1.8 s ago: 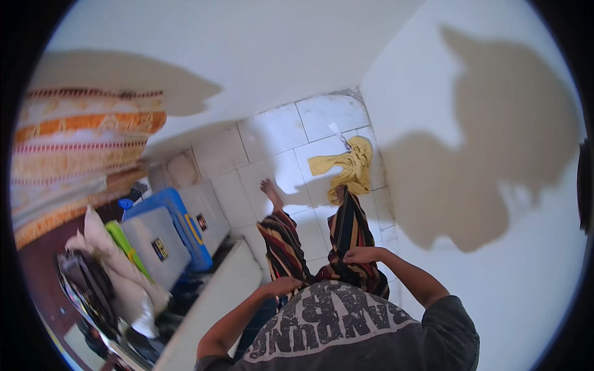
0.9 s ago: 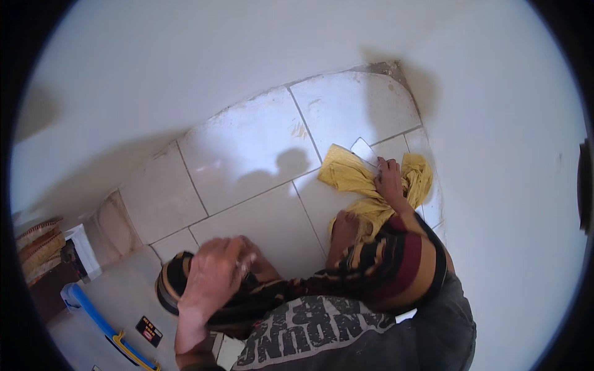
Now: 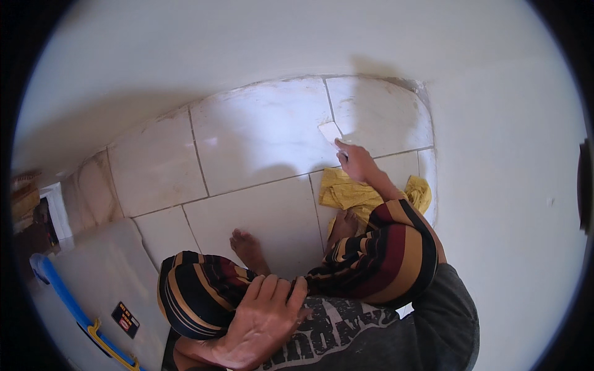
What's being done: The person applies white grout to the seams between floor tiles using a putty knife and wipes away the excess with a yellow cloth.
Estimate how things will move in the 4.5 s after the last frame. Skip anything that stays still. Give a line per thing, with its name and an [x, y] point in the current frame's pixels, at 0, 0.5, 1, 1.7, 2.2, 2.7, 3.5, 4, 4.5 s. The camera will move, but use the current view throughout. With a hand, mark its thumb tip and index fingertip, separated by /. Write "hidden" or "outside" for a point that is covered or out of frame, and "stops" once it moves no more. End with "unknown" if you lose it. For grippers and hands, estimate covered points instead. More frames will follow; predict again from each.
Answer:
putty knife with metal blade: [333, 135] [334, 154] [331, 126] [329, 134] [331, 142] [329, 142] [335, 146] [334, 130] [336, 135]
left hand: [300, 312]/[298, 281] [299, 310]/[299, 277] [303, 307]/[302, 275] [299, 301]/[299, 270] [292, 295]/[289, 264] [305, 298]/[307, 266] [291, 281]/[291, 251] [306, 291]/[309, 260] [288, 275]/[286, 246]
right hand: [342, 154]/[339, 140] [341, 171]/[336, 158] [344, 147]/[342, 128] [335, 156]/[336, 143] [335, 157]/[337, 145] [334, 156]/[334, 142] [339, 160]/[341, 147] [338, 144]/[338, 129] [341, 150]/[341, 135]

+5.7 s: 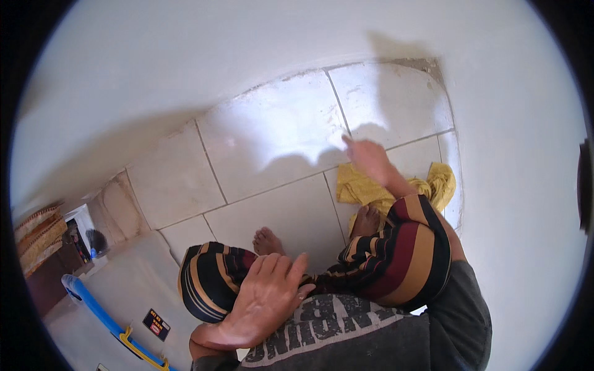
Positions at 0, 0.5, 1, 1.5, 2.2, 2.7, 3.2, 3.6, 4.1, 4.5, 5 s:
putty knife with metal blade: [340, 140] [332, 123] [338, 139] [330, 134] [335, 134] [331, 113] [336, 118] [336, 109] [342, 138] stops
left hand: [306, 289]/[303, 259] [307, 293]/[305, 261] [304, 286]/[299, 256] [308, 293]/[306, 261] [302, 285]/[297, 255] [307, 290]/[306, 258] [299, 284]/[293, 251] [309, 288]/[308, 256] [300, 282]/[296, 250] [307, 287]/[304, 256] [310, 286]/[307, 256]
right hand: [349, 150]/[347, 138] [342, 138]/[339, 121] [345, 153]/[345, 141] [338, 149]/[334, 133] [341, 144]/[338, 128] [337, 129]/[337, 114] [343, 134]/[344, 122] [343, 122]/[341, 107] [348, 149]/[346, 135] stops

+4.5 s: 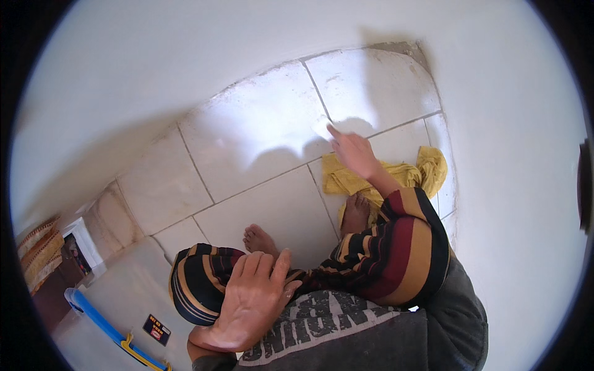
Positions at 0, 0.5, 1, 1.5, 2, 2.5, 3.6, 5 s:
putty knife with metal blade: [326, 128] [324, 132] [316, 123] [306, 119] [313, 124] [308, 115] [310, 114] [317, 111]
left hand: [293, 286]/[287, 254] [296, 285]/[289, 255] [284, 281]/[275, 250] [285, 288]/[279, 255] [278, 280]/[269, 248] [284, 288]/[276, 256] [283, 277]/[273, 248] [286, 280]/[277, 249]
right hand: [336, 145]/[332, 129] [331, 145]/[328, 129] [325, 139]/[322, 124] [315, 134]/[313, 118] [322, 136]/[320, 120] [316, 128]/[314, 114] [316, 129]/[316, 115] [327, 125]/[325, 110]

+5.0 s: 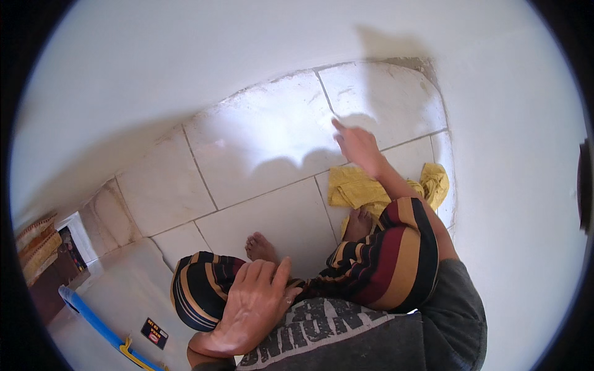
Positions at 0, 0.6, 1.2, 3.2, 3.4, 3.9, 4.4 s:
putty knife with metal blade: [329, 122] [328, 142] [331, 165] [306, 89] [325, 109] [327, 90] [294, 83]
left hand: [294, 292]/[287, 262] [294, 293]/[288, 262] [289, 293]/[281, 263] [283, 301]/[273, 269] [283, 302]/[271, 271] [296, 309]/[283, 278] [300, 311]/[287, 281]
right hand: [337, 137]/[336, 121] [336, 156]/[332, 137] [342, 180]/[339, 162] [318, 103]/[314, 91] [334, 117]/[325, 103] [338, 98]/[323, 89] [312, 85]/[297, 80]

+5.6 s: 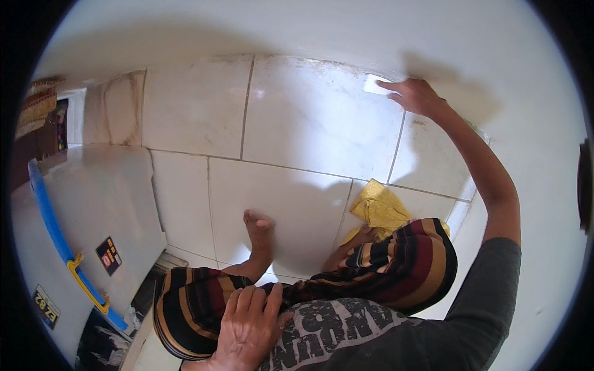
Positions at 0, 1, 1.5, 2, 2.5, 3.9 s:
putty knife with metal blade: [378, 85] [346, 79] [329, 71] [324, 71] [311, 72] [319, 75]
left hand: [281, 314]/[278, 285] [285, 319]/[280, 289] [282, 318]/[276, 290] [275, 317]/[274, 291] [258, 305]/[258, 278] [235, 286]/[244, 265]
right hand: [381, 95]/[368, 82] [360, 87]/[347, 75] [344, 81]/[330, 69] [337, 81]/[323, 70] [332, 81]/[316, 69] [320, 91]/[321, 75]

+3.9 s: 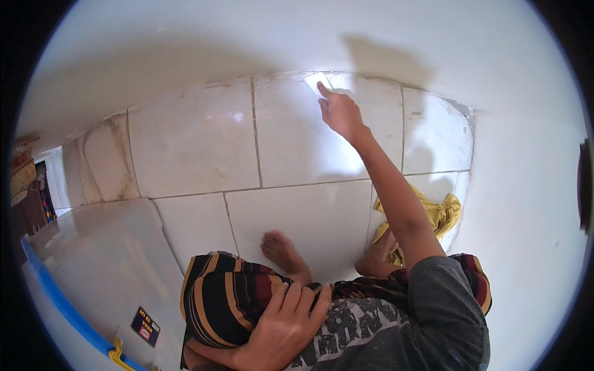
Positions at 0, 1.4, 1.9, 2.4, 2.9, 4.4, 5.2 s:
putty knife with metal blade: [319, 85] [311, 83] [328, 80] [301, 81] [287, 83] [298, 88] [263, 154]
left hand: [314, 313]/[322, 289] [320, 316]/[327, 290] [319, 314]/[326, 289] [319, 312]/[325, 286] [319, 310]/[323, 280] [314, 312]/[318, 282] [318, 326]/[322, 297]
right hand: [324, 101]/[320, 85] [326, 89]/[314, 80] [340, 88]/[328, 80] [319, 86]/[305, 78] [303, 90]/[291, 81] [308, 95]/[298, 87] [279, 162]/[265, 146]

